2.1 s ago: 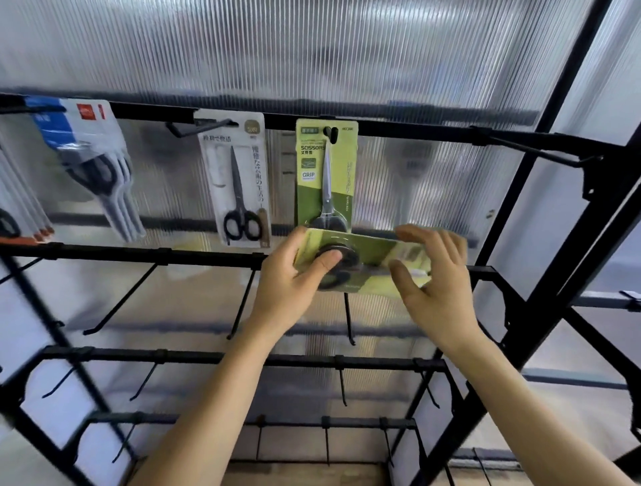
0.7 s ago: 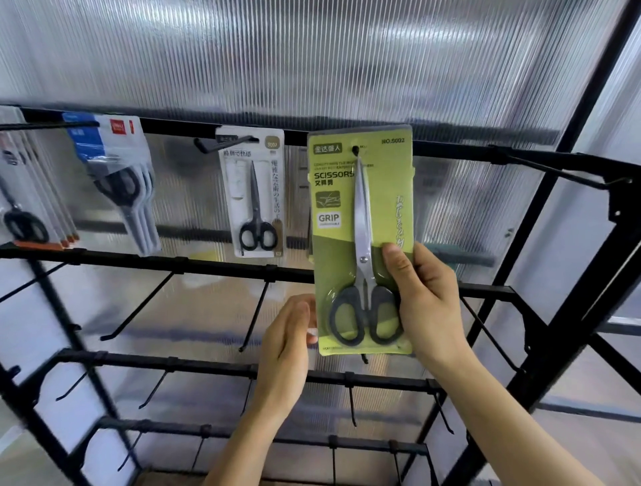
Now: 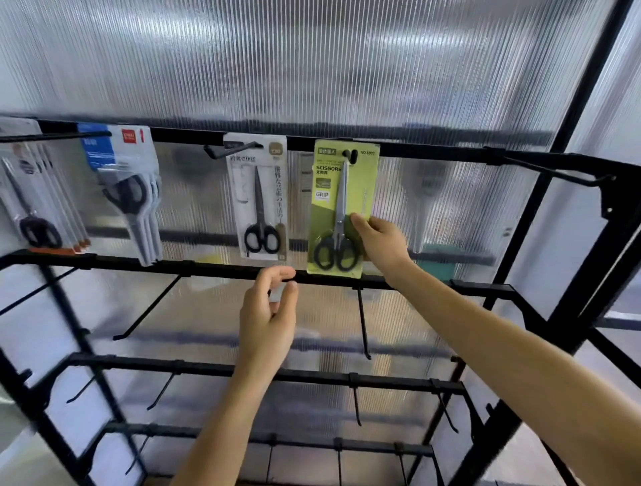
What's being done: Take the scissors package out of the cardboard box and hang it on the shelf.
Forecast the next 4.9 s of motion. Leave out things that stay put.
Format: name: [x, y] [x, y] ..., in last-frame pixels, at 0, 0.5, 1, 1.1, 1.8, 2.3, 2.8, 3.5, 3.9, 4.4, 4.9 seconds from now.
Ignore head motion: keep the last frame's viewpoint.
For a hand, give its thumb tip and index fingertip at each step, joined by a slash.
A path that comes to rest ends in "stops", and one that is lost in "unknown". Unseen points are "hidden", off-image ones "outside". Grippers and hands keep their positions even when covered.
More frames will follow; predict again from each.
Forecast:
green scissors package: [342, 208] [362, 256] stops
left hand: [292, 280]/[298, 270] [334, 286]/[342, 279] [543, 440]/[546, 439] outside outside outside outside outside outside outside outside
right hand: [351, 212]/[351, 237] [364, 291]/[363, 299] outside outside outside outside outside outside outside outside outside

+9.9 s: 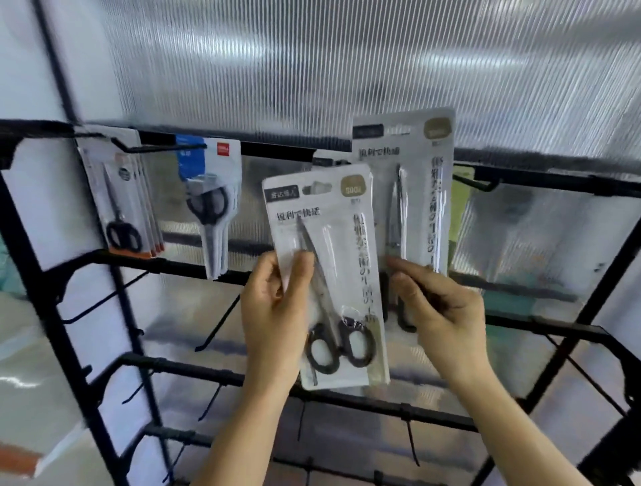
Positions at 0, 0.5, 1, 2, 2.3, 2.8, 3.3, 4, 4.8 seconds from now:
white scissors package: [406, 215] [383, 237] [382, 241] [409, 259] [400, 267] [355, 266] [382, 268] [393, 289] [368, 257]
white scissors package: [329, 278] [309, 254] [311, 265] [325, 255] [335, 246] [305, 250] [308, 258] [321, 249] [333, 218]
left hand: [316, 251]/[315, 261] [298, 222]/[295, 244] [303, 233]/[288, 262] [321, 220]/[308, 244] [331, 220]/[325, 234] [293, 243]/[292, 228] [291, 242]/[299, 227] [302, 214]/[307, 190] [322, 213]/[330, 193]
right hand: [391, 278]/[389, 260] [371, 281]/[359, 265] [371, 286]/[359, 271] [408, 306]/[393, 290] [406, 314]/[455, 261] [361, 314]/[421, 259] [384, 318]/[441, 269] [397, 348]/[467, 288] [375, 307]/[431, 249]

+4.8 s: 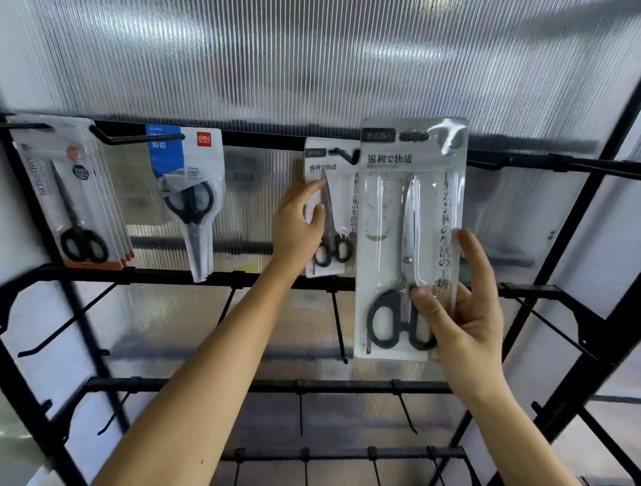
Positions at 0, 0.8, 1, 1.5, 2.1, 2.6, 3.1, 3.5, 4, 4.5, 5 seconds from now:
white scissors package: [411, 240] [364, 254] [358, 251] [334, 208] stops
white scissors package: [332, 207] [309, 216] [309, 216] hidden hidden hidden hidden hidden hidden hidden hidden
left hand: [319, 203]/[324, 182] [286, 239]/[295, 231] [280, 247]/[289, 236] [313, 269]/[324, 261] outside outside outside outside outside outside outside
right hand: [412, 289]/[461, 228] [377, 302]/[418, 235] [373, 290]/[407, 232] [358, 270]/[366, 236] outside outside outside outside outside outside outside

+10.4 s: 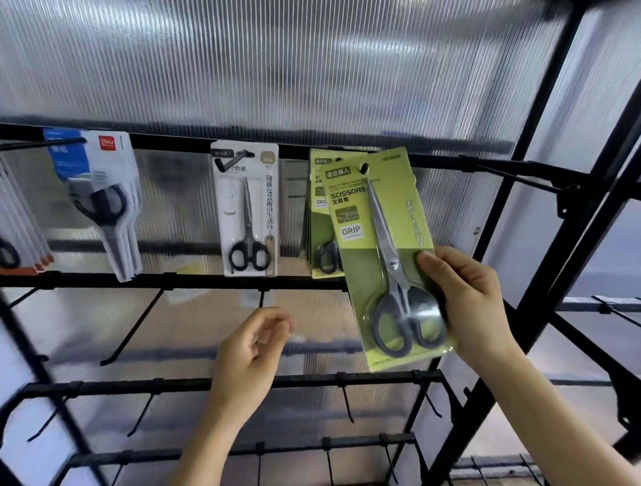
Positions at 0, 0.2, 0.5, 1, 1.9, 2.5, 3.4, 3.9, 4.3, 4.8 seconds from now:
green scissors package: [389, 259] [378, 250] [342, 216] [337, 233] hidden hidden hidden hidden hidden hidden
left hand: [289, 326]/[297, 322] [298, 323]/[301, 322] [295, 319]/[300, 308] [486, 455]/[488, 450] outside outside outside outside outside outside
right hand: [417, 256]/[412, 280] [401, 247]/[393, 262] [361, 226]/[360, 227] [502, 479]/[498, 471] outside outside outside outside outside outside

